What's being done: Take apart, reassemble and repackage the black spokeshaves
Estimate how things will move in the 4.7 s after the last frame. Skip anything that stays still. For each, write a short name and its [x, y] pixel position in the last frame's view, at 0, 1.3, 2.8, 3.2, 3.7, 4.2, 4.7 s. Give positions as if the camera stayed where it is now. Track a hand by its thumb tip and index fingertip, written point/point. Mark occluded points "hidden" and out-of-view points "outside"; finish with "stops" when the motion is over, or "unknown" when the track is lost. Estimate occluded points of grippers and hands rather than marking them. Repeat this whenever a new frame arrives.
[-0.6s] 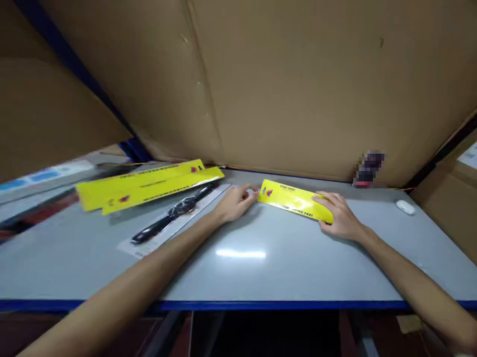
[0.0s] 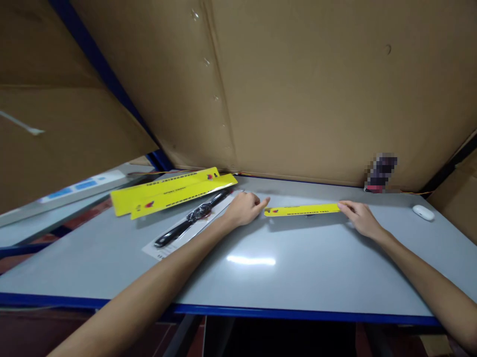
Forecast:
yellow backing card: [304, 210] [301, 207] [287, 201] [283, 201] [259, 190] [251, 168] [282, 188]
black spokeshave: hidden hidden [334, 202] [331, 208] [325, 199] [321, 196] [309, 207]
clear plastic blister tray: hidden hidden [336, 211] [334, 216] [326, 207] [318, 200] [304, 206]
left hand: [270, 200]/[256, 216] [271, 206]/[266, 206] [261, 194]/[257, 190] [261, 196]/[253, 192] [237, 181]/[231, 177] [232, 174]/[226, 171] [258, 200]/[265, 195]
right hand: [338, 205]/[335, 208] [332, 221]/[335, 191] [340, 217]/[345, 198] [336, 208]/[338, 205] [345, 202]/[349, 202] [344, 201]/[344, 204] [334, 218]/[326, 214]

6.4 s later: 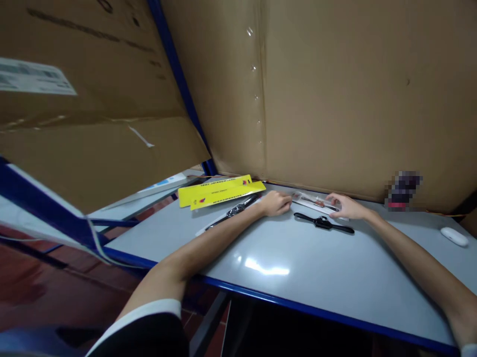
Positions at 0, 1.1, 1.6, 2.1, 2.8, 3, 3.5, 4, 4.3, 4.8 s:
yellow backing card: [312, 205] [380, 232] [378, 228] stops
yellow backing card: [227, 194] hidden [238, 188] [252, 191] [295, 201] [309, 223] [317, 220] [320, 220] stops
black spokeshave: [323, 223] [323, 223] [316, 213] [314, 200] stops
clear plastic blister tray: [313, 200] [381, 231] [380, 228] stops
right hand: [330, 216]/[326, 203] [377, 230]/[382, 229] [330, 220]/[334, 222] [325, 208]/[329, 209] [348, 220]/[358, 224] [341, 238]/[348, 235] [345, 255]/[337, 222] [340, 254]/[339, 223] [339, 252]/[337, 221] [341, 251]/[340, 220]

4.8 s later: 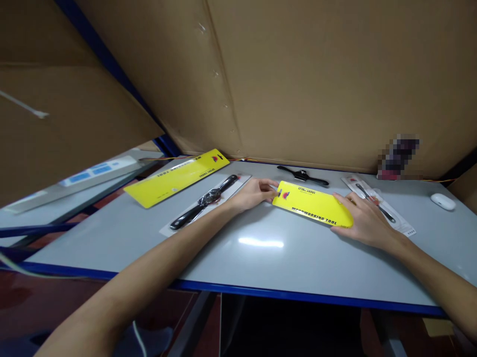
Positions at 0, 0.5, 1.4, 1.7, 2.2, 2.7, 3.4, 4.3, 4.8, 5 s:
yellow backing card: [312, 204] [311, 204] [260, 173] [237, 164] [316, 187] [327, 224] [380, 189] [363, 214] stops
black spokeshave: hidden hidden [326, 201] [324, 200] [320, 198] [316, 196] [316, 196] [315, 197] [314, 195] [311, 199]
clear plastic blister tray: hidden hidden [325, 207] [321, 204] [358, 209] [308, 190] [308, 190] [315, 203] stops
left hand: [279, 196]/[279, 188] [278, 198]/[278, 189] [229, 161]/[225, 156] [200, 149]/[196, 150] [279, 185]/[274, 178] [296, 209]/[299, 200] [286, 203]/[297, 187] [286, 199]/[287, 197] [287, 196]/[286, 196] [283, 199]/[284, 197]
right hand: [333, 225]/[332, 195] [334, 223]/[332, 194] [338, 219]/[337, 192] [338, 217]/[338, 192] [363, 193]/[364, 176] [330, 235]/[324, 206] [381, 180]/[387, 166] [359, 194]/[352, 188] [341, 203]/[338, 195] [348, 193]/[341, 202]

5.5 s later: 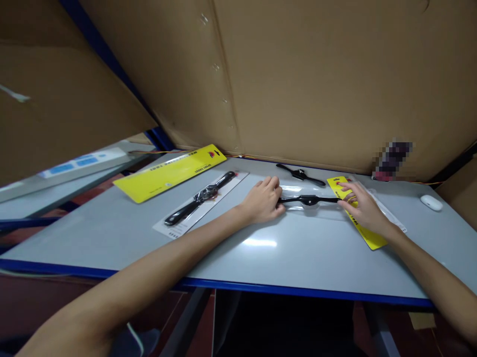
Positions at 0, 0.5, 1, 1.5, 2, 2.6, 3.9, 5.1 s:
yellow backing card: [358, 214] [358, 214] [358, 214] [358, 214] [358, 214] [358, 214] [360, 210] [377, 214]
yellow backing card: [171, 173] [171, 173] [171, 173] [171, 173] [171, 173] [171, 173] [181, 170] [290, 209]
black spokeshave: [309, 200] [311, 202] [296, 192] [288, 181] stops
clear plastic blister tray: [307, 194] [309, 191] [337, 164] [368, 191] [373, 198] [378, 201] [412, 217] [412, 217]
left hand: [282, 204]/[277, 199] [289, 205]/[277, 204] [273, 189]/[279, 184] [271, 183]/[273, 180] [268, 181]/[272, 178] [269, 181]/[271, 176] [212, 170]/[194, 153] [295, 223]/[314, 200]
right hand: [340, 201]/[337, 187] [341, 197]/[338, 195] [381, 180]/[378, 182] [395, 206]/[388, 200] [368, 201]/[371, 197] [375, 198]/[377, 189] [345, 206]/[354, 194] [328, 212]/[330, 212]

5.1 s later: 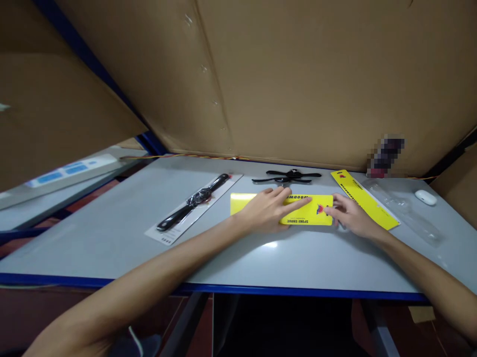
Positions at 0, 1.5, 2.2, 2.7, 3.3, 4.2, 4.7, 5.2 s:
yellow backing card: [283, 209] [289, 207] [325, 198] [371, 168] [394, 187] [360, 197] stops
black spokeshave: hidden hidden [268, 205] [288, 196] [287, 199] [288, 199] [286, 199] [289, 195]
clear plastic blister tray: hidden hidden [265, 199] [283, 203] [286, 206] [283, 205] [279, 206] [276, 203]
left hand: [291, 223]/[309, 199] [254, 205]/[258, 205] [258, 203]/[245, 199] [256, 203]/[244, 200] [257, 198]/[247, 196] [259, 211]/[261, 196] [263, 212]/[254, 195] [263, 211]/[254, 196]
right hand: [322, 210]/[326, 211] [342, 196]/[350, 210] [357, 188]/[362, 191] [416, 145]/[410, 146] [383, 121]/[379, 128] [310, 201]/[311, 204] [291, 197]/[291, 195] [292, 203]/[288, 190]

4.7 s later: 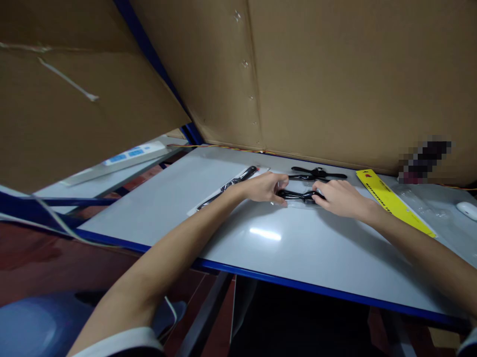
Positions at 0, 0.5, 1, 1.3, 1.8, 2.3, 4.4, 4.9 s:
black spokeshave: [308, 196] [311, 193] [313, 196] [319, 206] [325, 189] [312, 188] [308, 189] [308, 189]
clear plastic blister tray: [303, 202] [300, 199] [298, 200] [301, 192] [264, 109] [292, 133] [437, 212] [449, 209]
left hand: [287, 207]/[280, 189] [288, 206]/[280, 190] [286, 210]/[276, 193] [285, 189]/[269, 195] [239, 130]/[233, 146] [260, 149]/[247, 158] [257, 176]/[240, 176] [254, 174]/[242, 177]
right hand: [316, 195]/[315, 193] [315, 201]/[312, 187] [316, 200]/[316, 192] [326, 205]/[322, 208] [327, 191]/[327, 189] [328, 194]/[319, 195] [436, 213]/[434, 207] [442, 210]/[434, 203]

